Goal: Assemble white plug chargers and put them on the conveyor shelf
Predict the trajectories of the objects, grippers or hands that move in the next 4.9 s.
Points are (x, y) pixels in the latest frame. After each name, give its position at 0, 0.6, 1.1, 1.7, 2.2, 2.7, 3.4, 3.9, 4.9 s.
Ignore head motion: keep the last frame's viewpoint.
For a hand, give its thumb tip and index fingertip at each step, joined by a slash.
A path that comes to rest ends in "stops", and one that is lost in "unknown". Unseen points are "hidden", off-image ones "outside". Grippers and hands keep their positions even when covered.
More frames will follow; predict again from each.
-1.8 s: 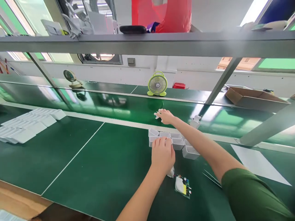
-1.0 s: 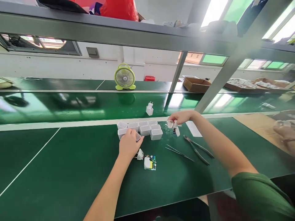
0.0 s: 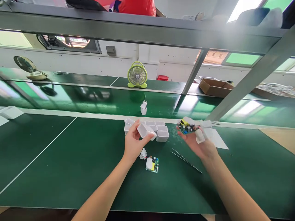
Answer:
circuit board with white plug cap: (188, 126) (185, 156) (182, 157) (180, 155) (180, 155) (178, 155) (176, 155) (191, 185) (193, 182)
white charger housing: (146, 131) (166, 153) (165, 156) (164, 155) (164, 155) (165, 156) (166, 156) (193, 188) (195, 187)
left hand: (152, 135)/(141, 121) (172, 162)/(170, 141) (174, 163)/(172, 142) (176, 166)/(172, 141) (177, 167)/(171, 141) (176, 167)/(171, 142) (177, 167)/(172, 143) (188, 215)/(186, 158) (185, 181)/(182, 177)
right hand: (198, 126)/(183, 120) (191, 171)/(187, 143) (186, 173)/(186, 143) (183, 170)/(181, 142) (184, 170)/(181, 142) unknown

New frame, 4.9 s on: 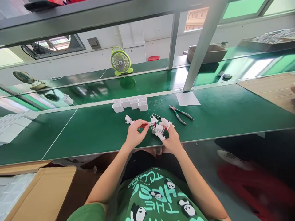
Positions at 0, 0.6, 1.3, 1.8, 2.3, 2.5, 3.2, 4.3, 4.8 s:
white charger housing: (158, 130) (157, 130) (157, 128) (159, 129) (156, 128) (157, 129) (150, 127) hidden hidden
left hand: (149, 126)/(150, 126) (149, 128)/(150, 127) (147, 125)/(150, 127) (148, 129)/(149, 129) (146, 129)/(148, 127) (149, 131)/(152, 130) (152, 129)/(149, 118) (136, 122)/(142, 112) (136, 119)/(142, 112)
right hand: (159, 133)/(162, 120) (159, 133)/(163, 119) (158, 132)/(163, 120) (159, 134)/(163, 124) (157, 134)/(162, 120) (158, 134)/(160, 122) (158, 135)/(153, 129) unknown

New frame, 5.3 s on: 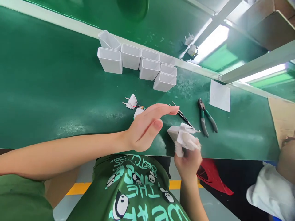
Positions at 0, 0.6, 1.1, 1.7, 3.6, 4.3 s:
white charger housing: (177, 135) (191, 139) (204, 144) (210, 150) hidden (216, 46)
circuit board with white plug cap: (192, 50) (192, 50) (192, 50) (192, 50) hidden (169, 98)
left hand: (162, 123)/(183, 110) (175, 148)/(193, 128) (173, 137)/(182, 125) (167, 127)/(180, 119) unknown
right hand: (178, 149)/(183, 141) (175, 144)/(200, 136) (173, 143)/(192, 133) (171, 144)/(190, 132) (280, 174)/(253, 150) (203, 51)/(214, 40)

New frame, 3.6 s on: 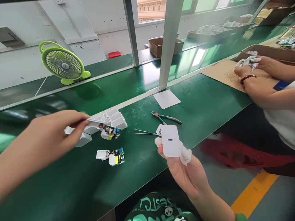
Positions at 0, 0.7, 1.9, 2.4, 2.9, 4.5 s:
white charger housing: (171, 141) (133, 92) outside stops
circuit board with white plug cap: hidden (123, 136) (155, 130) (107, 211) (145, 149) (144, 148)
right hand: (179, 142)/(165, 137) (131, 95)/(131, 88) (155, 134)/(150, 122) outside/(106, 193) (144, 155)/(146, 145) unknown

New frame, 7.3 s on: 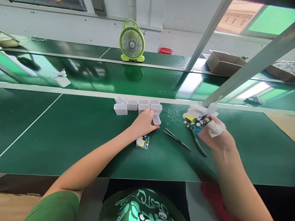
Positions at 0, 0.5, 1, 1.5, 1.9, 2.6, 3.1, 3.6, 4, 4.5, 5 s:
circuit board with white plug cap: (197, 122) (176, 141) (177, 138) (173, 139) (173, 139) (173, 139) (168, 136) (169, 154) (173, 154) (174, 153) hidden
white charger housing: (156, 118) (159, 137) (159, 139) (159, 140) (159, 140) (159, 140) (160, 140) (167, 155) (172, 155) (174, 154) (175, 157)
left hand: (158, 127)/(156, 117) (163, 148)/(164, 128) (159, 146)/(165, 125) (160, 146)/(166, 125) (160, 146)/(166, 126) (160, 146)/(166, 126) (162, 152)/(167, 127) (167, 155)/(170, 142) (163, 152)/(175, 143) (162, 152)/(172, 150) (168, 159)/(173, 154)
right hand: (201, 120)/(189, 113) (182, 155)/(178, 128) (178, 153)/(182, 128) (176, 150)/(177, 127) (177, 152)/(177, 126) (177, 149)/(176, 127) (174, 156)/(173, 126) (169, 162)/(169, 157) (172, 162)/(178, 148) (172, 159)/(179, 145) (174, 161)/(171, 152)

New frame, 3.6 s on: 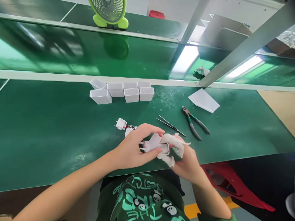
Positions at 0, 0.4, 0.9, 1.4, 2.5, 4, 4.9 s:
circuit board with white plug cap: (163, 147) (167, 147) (169, 145) hidden hidden hidden hidden
white charger housing: (161, 148) (167, 148) (169, 146) (170, 149) (162, 142) (160, 144) (173, 94)
left hand: (160, 150)/(164, 135) (157, 147)/(170, 138) (155, 147)/(166, 144) (162, 153)/(167, 148) (140, 137)/(150, 138) (164, 168)/(163, 129) (92, 63)/(92, 67)
right hand: (164, 155)/(163, 150) (166, 153)/(173, 139) (166, 149)/(174, 135) (168, 151)/(165, 144) (164, 153)/(163, 150) (166, 148)/(160, 138) (176, 103)/(177, 89)

